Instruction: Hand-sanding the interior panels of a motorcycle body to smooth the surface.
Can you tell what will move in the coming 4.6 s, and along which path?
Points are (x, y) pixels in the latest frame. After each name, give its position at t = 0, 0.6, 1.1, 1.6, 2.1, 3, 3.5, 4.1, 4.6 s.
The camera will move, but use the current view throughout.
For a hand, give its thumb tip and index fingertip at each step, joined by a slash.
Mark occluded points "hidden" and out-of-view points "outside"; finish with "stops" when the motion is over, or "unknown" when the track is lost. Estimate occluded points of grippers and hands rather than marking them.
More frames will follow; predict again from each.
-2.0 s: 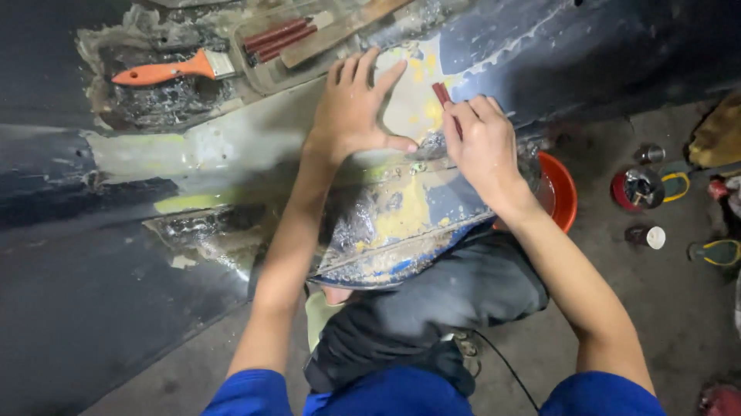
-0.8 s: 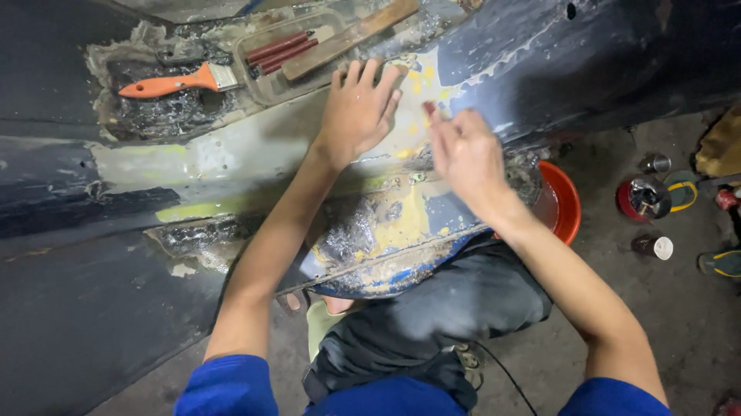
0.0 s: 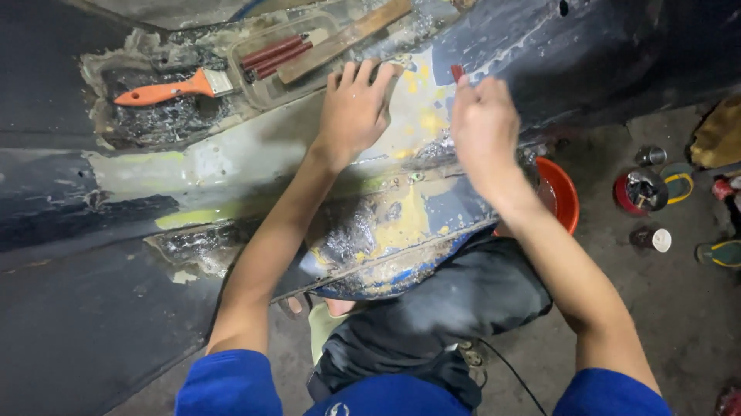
small dark red sanding tool: (459, 75) (449, 78) (419, 115) (409, 128) (426, 114) (427, 105) stops
right hand: (455, 96)/(462, 120) (455, 90)/(456, 96) (425, 124)/(417, 108) (423, 147)/(418, 141) (433, 127)/(432, 118) (435, 120)/(435, 113) (437, 123)/(435, 114) (437, 124)/(437, 120) (434, 123)/(439, 120)

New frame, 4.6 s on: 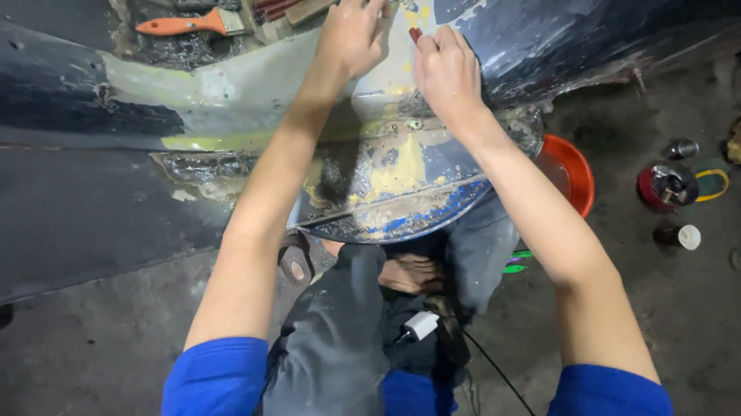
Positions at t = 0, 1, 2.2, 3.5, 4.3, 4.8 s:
left hand: (376, 31)/(383, 12) (369, 26)/(377, 9) (371, 27)/(377, 3) (374, 19)/(376, 8) (375, 16)/(375, 6) (377, 9)/outside
right hand: (421, 51)/(425, 48) (423, 47)/(428, 46) (429, 71)/(419, 36) (426, 69)/(418, 35) (424, 63)/(416, 30) (420, 71)/(417, 31)

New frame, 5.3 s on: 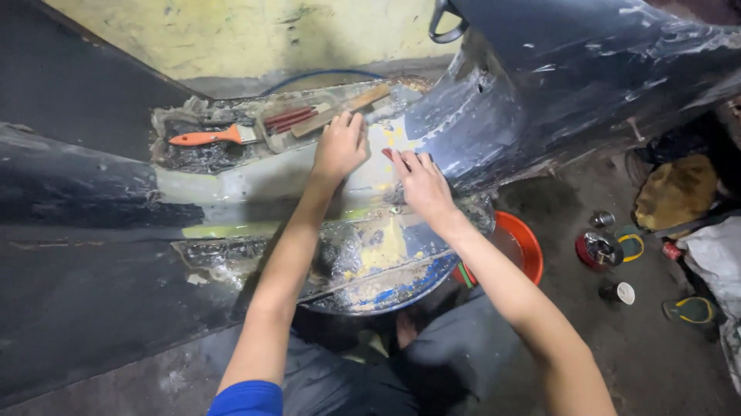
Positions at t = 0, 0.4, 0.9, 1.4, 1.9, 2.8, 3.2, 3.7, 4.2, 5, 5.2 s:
small dark red sanding tool: (389, 154) (388, 154) (388, 154) (388, 159) (390, 161) (386, 160) (387, 160) (390, 159) (402, 148) (404, 140) (384, 149)
left hand: (361, 139)/(361, 128) (362, 140)/(362, 129) (363, 140)/(362, 132) (365, 145)/(362, 136) (366, 147)/(363, 137) (362, 145)/(360, 135) (355, 153)/(352, 141) (312, 166)/(295, 156) (311, 169)/(296, 159) (308, 172)/(293, 161) (304, 171)/(295, 160)
right hand: (403, 179)/(394, 152) (404, 178)/(394, 152) (404, 175)/(395, 151) (405, 179)/(395, 157) (405, 180)/(398, 159) (401, 179)/(391, 158) (389, 166)/(394, 161) (389, 163)/(401, 171) (400, 148)/(410, 159) (406, 141)/(414, 150) (385, 152)/(395, 161)

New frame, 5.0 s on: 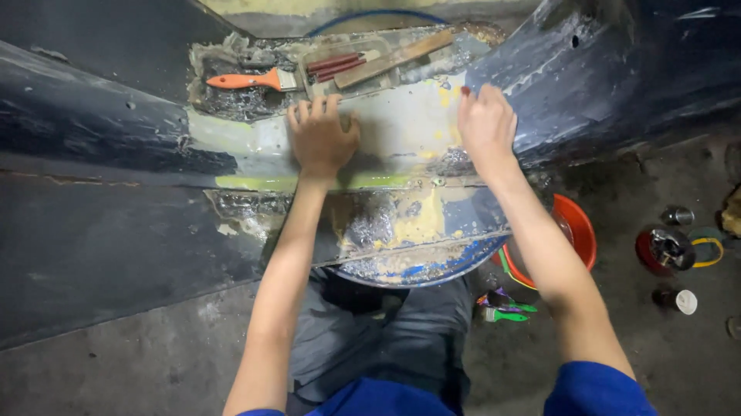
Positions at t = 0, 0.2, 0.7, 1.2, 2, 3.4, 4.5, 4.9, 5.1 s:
small dark red sanding tool: (465, 92) (439, 101) (440, 114) (431, 120) (461, 112) (458, 104) (441, 103) (408, 133) (417, 119)
right hand: (467, 94)/(473, 106) (441, 104)/(450, 116) (444, 117)/(448, 122) (433, 121)/(443, 136) (465, 113)/(468, 131) (461, 108)/(465, 115) (441, 105)/(445, 114) (416, 140)/(410, 133) (427, 119)/(427, 120)

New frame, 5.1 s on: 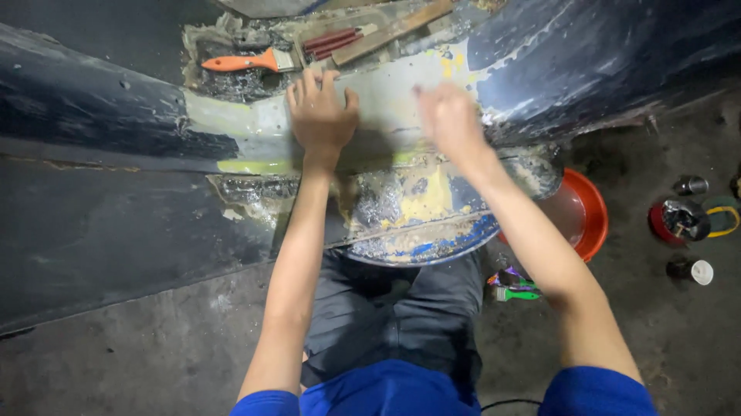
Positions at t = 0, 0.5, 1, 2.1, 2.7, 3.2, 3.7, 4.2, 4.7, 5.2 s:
small dark red sanding tool: (418, 91) (454, 78) (442, 83) (423, 69) (436, 105) (430, 79) (435, 94) (428, 104) (436, 114) (472, 153)
right hand: (428, 91)/(428, 92) (465, 80)/(472, 94) (454, 85)/(458, 98) (433, 76)/(425, 64) (442, 110)/(437, 106) (435, 78)/(429, 81) (446, 91)/(445, 105) (432, 108)/(428, 112) (443, 118)/(439, 114) (483, 157)/(476, 150)

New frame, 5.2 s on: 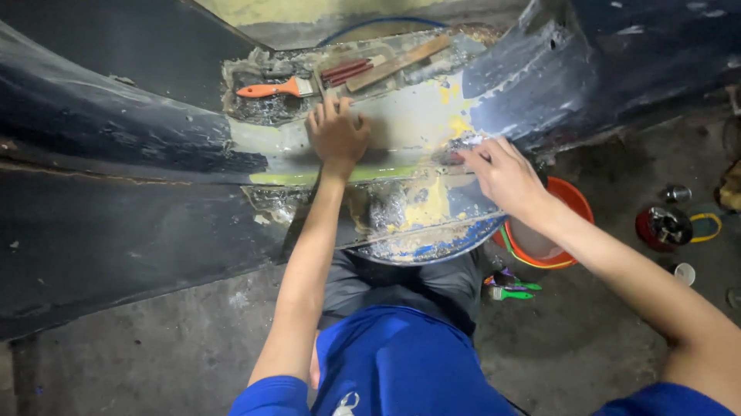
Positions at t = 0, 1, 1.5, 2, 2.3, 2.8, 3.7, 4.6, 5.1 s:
small dark red sanding tool: (459, 158) (458, 209) (504, 220) (445, 79) stops
left hand: (361, 118)/(350, 106) (369, 106)/(357, 94) (369, 100)/(356, 90) (372, 103)/(362, 100) stops
right hand: (467, 161)/(462, 156) (464, 219)/(457, 206) (505, 236)/(506, 220) (450, 85)/(447, 78) (453, 95)/(448, 82) (460, 102)/(449, 83) stops

